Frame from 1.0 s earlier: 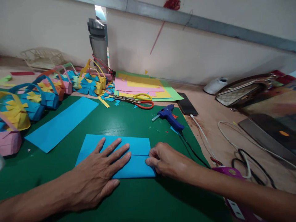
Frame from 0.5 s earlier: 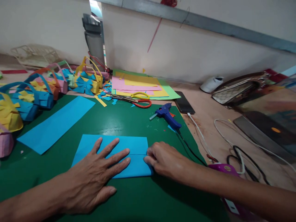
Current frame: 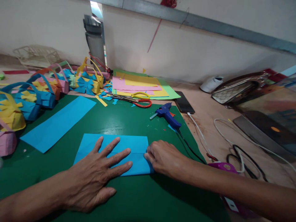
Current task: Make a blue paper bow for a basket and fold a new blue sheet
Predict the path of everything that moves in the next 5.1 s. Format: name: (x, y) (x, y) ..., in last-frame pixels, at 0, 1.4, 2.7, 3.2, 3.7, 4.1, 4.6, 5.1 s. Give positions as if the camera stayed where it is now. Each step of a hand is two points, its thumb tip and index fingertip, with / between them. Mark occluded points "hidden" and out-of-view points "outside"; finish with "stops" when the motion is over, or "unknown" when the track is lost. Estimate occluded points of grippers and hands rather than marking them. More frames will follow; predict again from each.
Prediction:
creased blue paper sheet: (114, 155) (115, 155) (116, 153) (115, 153) (118, 153) (119, 152) stops
left hand: (115, 187)/(134, 165) (110, 192)/(128, 161) (110, 208)/(127, 174) (106, 197)/(119, 176) (78, 189)/(93, 176) (62, 186)/(77, 175) (50, 185)/(65, 177) (110, 142)/(110, 143)
right hand: (148, 154)/(153, 162) (126, 188)/(119, 173) (147, 182)/(128, 171) (146, 184)/(127, 174) (167, 179)/(145, 174) (175, 179)/(151, 172) (175, 177)/(151, 172) (140, 147)/(126, 142)

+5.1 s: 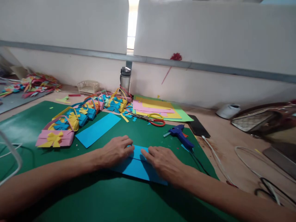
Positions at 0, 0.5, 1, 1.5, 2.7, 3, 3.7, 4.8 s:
creased blue paper sheet: (137, 162) (137, 165) (136, 164) (136, 163) (137, 161) (136, 162) (144, 188) (141, 177)
left hand: (131, 151)/(130, 152) (131, 152)/(133, 150) (128, 151)/(131, 149) (119, 147)/(122, 145) (126, 163)/(131, 153) (137, 175)/(146, 167) (136, 197)/(133, 194) (127, 179)/(124, 177)
right hand: (154, 159)/(143, 154) (150, 156)/(136, 149) (154, 154)/(141, 149) (170, 156)/(155, 153) (151, 173)/(149, 157) (152, 183)/(155, 182) (147, 175)/(139, 154) (159, 190)/(160, 187)

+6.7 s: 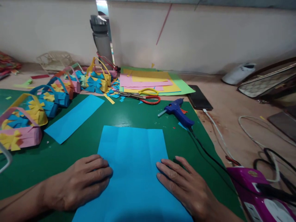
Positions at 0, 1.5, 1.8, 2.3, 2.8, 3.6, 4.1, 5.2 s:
creased blue paper sheet: (133, 173) (129, 181) (124, 180) (122, 157) (121, 154) (121, 152) (120, 152) (103, 123)
left hand: (101, 184)/(110, 184) (99, 167)/(107, 167) (100, 163)/(110, 162) (83, 125)/(94, 117) (120, 198)/(125, 178) (118, 212)/(125, 188) (113, 187)/(121, 174) (96, 136)/(93, 147)
right hand: (174, 188)/(156, 177) (174, 183)/(155, 169) (157, 188)/(158, 198) (122, 146)/(130, 144) (124, 135)/(126, 131) (146, 185)/(143, 170) (159, 181)/(150, 167) outside/(147, 221)

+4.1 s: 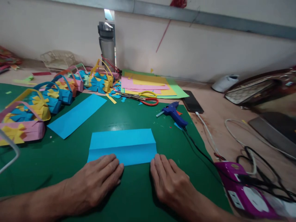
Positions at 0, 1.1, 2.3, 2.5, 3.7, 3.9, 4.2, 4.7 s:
creased blue paper sheet: (123, 147) (112, 119) (134, 146) (131, 155) (123, 147) stops
left hand: (117, 178)/(124, 166) (105, 129)/(102, 140) (109, 163)/(123, 148) (116, 167)/(127, 155) (125, 188)/(132, 176) (133, 192)/(134, 173) (133, 196)/(137, 173) (132, 187)/(134, 174)
right hand: (158, 173)/(150, 161) (171, 214)/(152, 199) (150, 199)/(139, 191) outside/(137, 215) (150, 174)/(141, 168) (147, 169)/(142, 172) (149, 169)/(147, 174) (152, 171)/(146, 173)

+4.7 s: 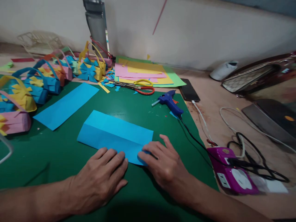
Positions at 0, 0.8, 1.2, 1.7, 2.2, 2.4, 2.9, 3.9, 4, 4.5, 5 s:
left hand: (126, 173)/(128, 162) (112, 162)/(120, 156) (117, 160)/(122, 156) (119, 153)/(122, 156) (121, 148)/(119, 156) (121, 147)/(118, 156) (120, 145)/(116, 154) stops
right hand: (146, 158)/(140, 160) (153, 158)/(143, 161) (143, 156)/(139, 160) (142, 152)/(137, 159) (138, 150)/(139, 156) (142, 147)/(143, 155) (144, 146)/(146, 154) (146, 145)/(147, 153) stops

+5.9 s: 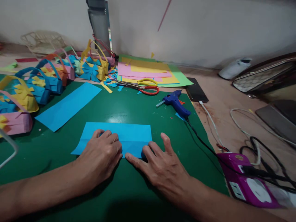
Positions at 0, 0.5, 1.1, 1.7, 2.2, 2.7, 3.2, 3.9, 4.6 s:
creased blue paper sheet: (116, 141) (115, 140) (116, 140) (114, 141) (115, 140) (115, 140) (115, 141) (114, 140) (127, 144)
left hand: (120, 149)/(116, 156) (120, 149)/(116, 156) (119, 150)/(116, 156) (119, 152)/(116, 156) (119, 152)/(114, 157) (119, 152)/(116, 157) (121, 151)/(116, 156) (120, 151)/(115, 156) (133, 155)/(130, 159)
right hand: (141, 162)/(126, 153) (161, 164)/(146, 155) (165, 152)/(155, 156) (146, 160)/(145, 162) (165, 159)/(163, 163) (134, 159)/(144, 163) (126, 156)/(137, 154) (150, 158)/(163, 164) (143, 159)/(141, 163)

